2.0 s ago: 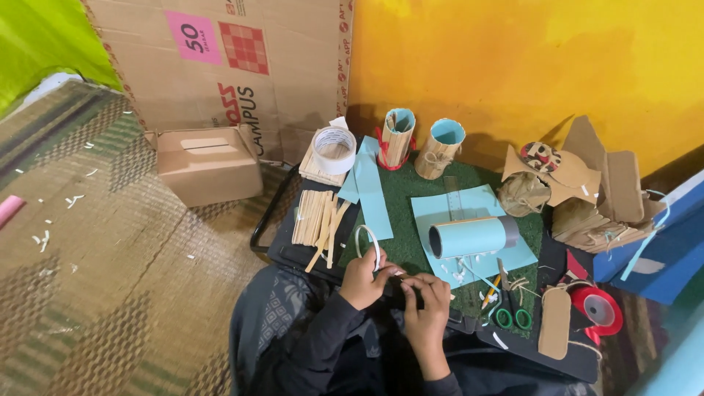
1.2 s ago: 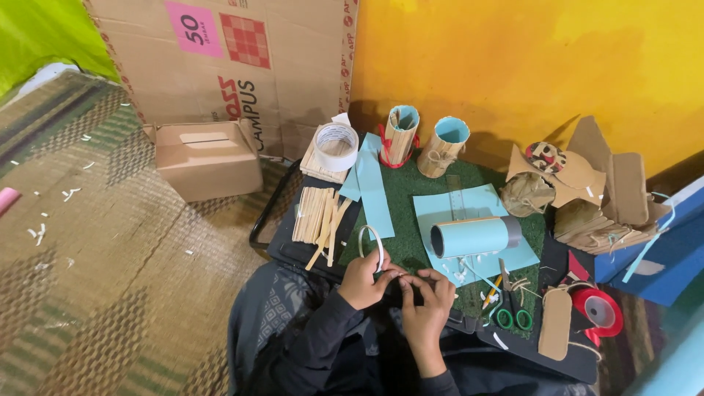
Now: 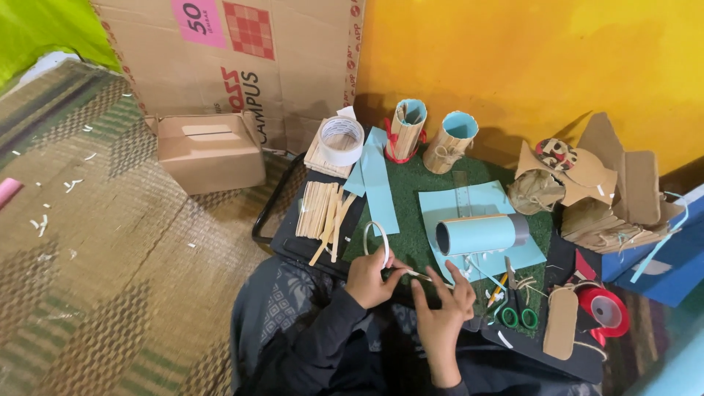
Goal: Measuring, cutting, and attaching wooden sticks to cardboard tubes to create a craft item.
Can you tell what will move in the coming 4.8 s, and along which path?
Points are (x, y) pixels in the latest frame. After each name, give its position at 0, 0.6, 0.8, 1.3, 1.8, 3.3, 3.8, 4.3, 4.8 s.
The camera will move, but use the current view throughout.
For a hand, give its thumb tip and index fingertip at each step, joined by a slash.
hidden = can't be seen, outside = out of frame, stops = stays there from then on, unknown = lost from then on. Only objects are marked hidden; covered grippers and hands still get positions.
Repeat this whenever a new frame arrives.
thin white tape roll: (376, 245) (378, 245) (375, 244) (375, 243) (374, 242) (365, 261) (363, 261) stops
wooden craft stick: (421, 276) (414, 275) (414, 275) (415, 286) (414, 287) (405, 282) (395, 291) (391, 293) (389, 297)
green-handled scissors: (514, 299) (514, 299) (514, 299) (514, 299) (514, 299) (512, 294) (522, 295) (425, 332) (422, 331)
left hand: (402, 271)/(391, 263) (403, 274)/(389, 267) (399, 271)/(388, 264) (396, 271)/(388, 266) (389, 263)/(383, 263) (402, 285)/(384, 281) (389, 287)/(385, 284) (382, 291)/(388, 287) (376, 296)/(386, 292)
right hand: (412, 287)/(425, 271) (415, 280)/(415, 274) (423, 284)/(421, 271) (432, 301)/(433, 294) (436, 298)/(429, 293) (507, 309)/(521, 301) (528, 316)/(522, 293) (414, 361)/(423, 313) (412, 362)/(419, 317)

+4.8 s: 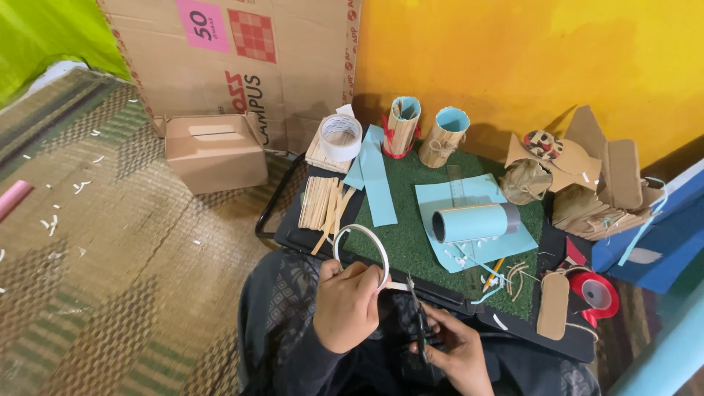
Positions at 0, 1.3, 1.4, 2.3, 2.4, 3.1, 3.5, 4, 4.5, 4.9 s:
thin white tape roll: (361, 256) (344, 257) (345, 258) (356, 256) (355, 255) (359, 259) (358, 260) (361, 259) (355, 251) (360, 253)
wooden craft stick: (387, 285) (374, 293) (374, 293) (381, 297) (382, 295) (399, 290) (399, 291) (401, 292) (382, 271) (385, 272)
green-handled scissors: (420, 320) (406, 329) (406, 329) (443, 312) (457, 312) (423, 325) (425, 328) (425, 323) (489, 278) (483, 272)
left hand: (375, 284)/(384, 280) (359, 289)/(368, 281) (358, 288)/(368, 286) (367, 289)/(374, 287) (366, 287)/(376, 285) (390, 288)/(388, 291) (388, 287)/(389, 292) (390, 287)/(391, 290) (381, 264)/(354, 266) (380, 265)/(352, 268)
right hand: (411, 351)/(417, 308) (402, 364)/(403, 321) (402, 364)/(400, 322) (444, 339)/(447, 308) (454, 337)/(459, 307) (409, 355)/(418, 318) (410, 354)/(419, 318) (412, 349)/(423, 318) (495, 299)/(500, 294) (494, 289)/(496, 272)

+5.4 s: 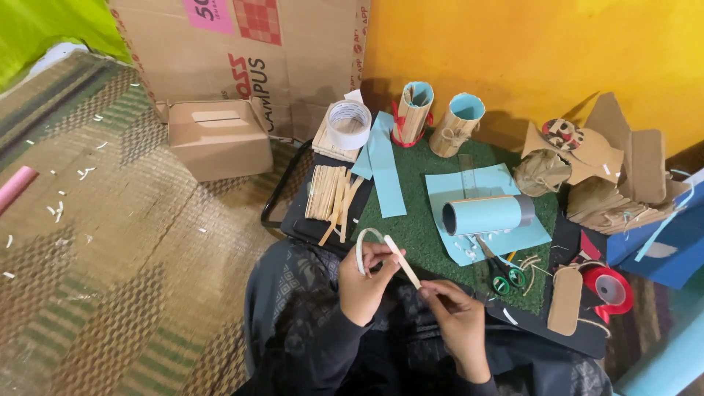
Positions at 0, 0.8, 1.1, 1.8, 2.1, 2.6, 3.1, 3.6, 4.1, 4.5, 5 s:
thin white tape roll: (371, 252) (342, 242) (367, 247) (401, 272) (404, 273) (409, 282) (357, 243) (378, 261) (389, 270) (394, 279) (389, 275)
wooden craft stick: (404, 264) (421, 275) (424, 275) (427, 273) (427, 273) (427, 273) (427, 273) (429, 263) (407, 287) (414, 300) (412, 296)
left hand: (396, 262)/(379, 266) (357, 246)/(365, 254) (384, 260)/(396, 261) (411, 310)/(435, 279) (410, 310)/(421, 301) (415, 315)/(420, 306) (376, 266)/(380, 268) (411, 283)/(389, 274) (421, 294)/(404, 285) (427, 303)/(415, 297) (424, 298)/(407, 292)
right hand: (423, 296)/(421, 286) (453, 284)/(445, 278) (456, 282)/(452, 270) (420, 307)/(426, 296) (420, 303)/(443, 289) (431, 317)/(428, 307) (460, 292)/(474, 267) (451, 290)/(468, 278) (428, 316)/(430, 311) (431, 315)/(431, 312) (425, 330)/(425, 302)

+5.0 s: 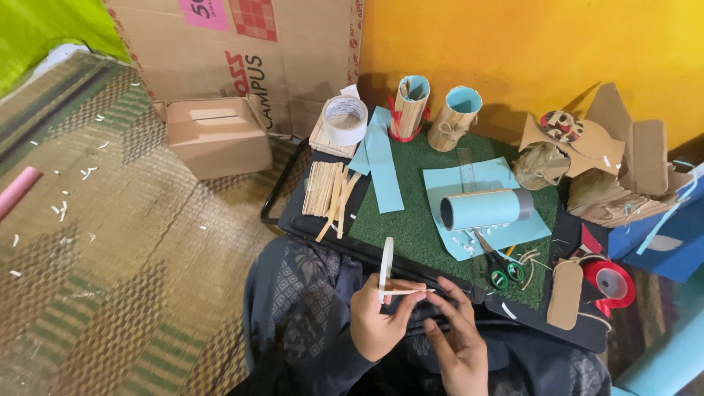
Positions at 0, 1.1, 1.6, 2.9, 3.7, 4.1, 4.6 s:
thin white tape roll: (386, 271) (399, 276) (406, 274) (401, 278) (406, 278) (443, 276) (447, 277)
wooden craft stick: (408, 291) (411, 312) (414, 295) (429, 230) stops
left hand: (421, 294)/(405, 288) (426, 310)/(418, 295) (431, 317)/(412, 282) (406, 280)/(414, 282) (411, 286)/(428, 271) (344, 233)/(331, 231) (315, 242)/(315, 241)
right hand: (424, 326)/(424, 298) (439, 349)/(438, 304) (438, 322)/(463, 286) (409, 312)/(428, 273) (416, 312)/(436, 283) (437, 306)/(460, 284) (444, 302)/(465, 282)

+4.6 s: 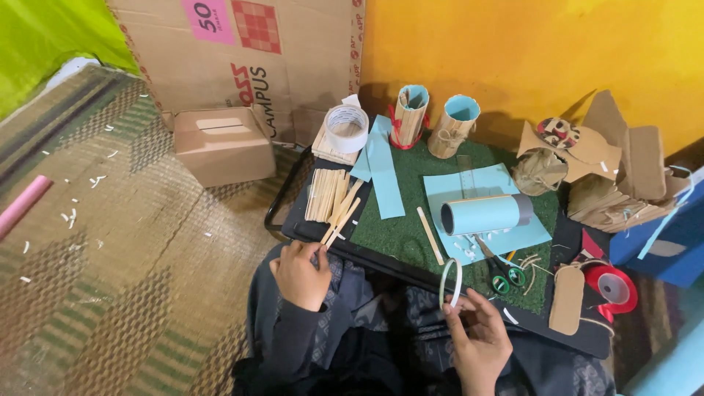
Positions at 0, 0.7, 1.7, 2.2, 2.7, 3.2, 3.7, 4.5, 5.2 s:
thin white tape roll: (451, 286) (527, 301) (460, 297) (440, 296) (430, 298) (425, 296) (418, 297) (345, 283) hidden
wooden craft stick: (343, 223) (431, 278) (436, 282) (431, 280) (431, 280) (431, 280) (431, 280) (431, 280) hidden
left hand: (321, 250)/(321, 249) (398, 269)/(403, 266) (420, 277)/(419, 273) (439, 321)/(450, 310) (441, 327)/(445, 321) (437, 326)/(442, 322) (434, 323)/(431, 324) (339, 264)/(333, 285) (385, 284)/(393, 269)
right hand: (448, 311)/(469, 292) (520, 325)/(549, 317) (462, 330)/(493, 304) (444, 338)/(483, 302) (450, 334)/(486, 307) (458, 338)/(499, 319) (441, 332)/(461, 300) (440, 301)/(458, 264) (406, 273)/(410, 250)

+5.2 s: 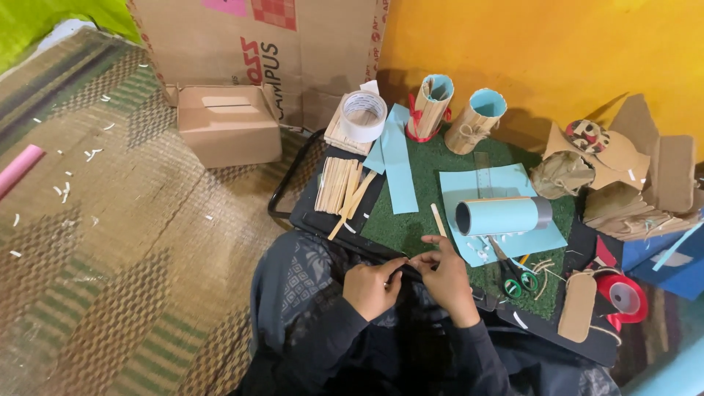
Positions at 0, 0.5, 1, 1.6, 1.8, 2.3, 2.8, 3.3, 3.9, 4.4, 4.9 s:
right hand: (417, 264)/(422, 240) (418, 264)/(426, 244) (421, 265)/(443, 232) (448, 266)/(478, 240) (427, 277)/(431, 252) (423, 281)/(424, 264) (424, 280)/(427, 260) stops

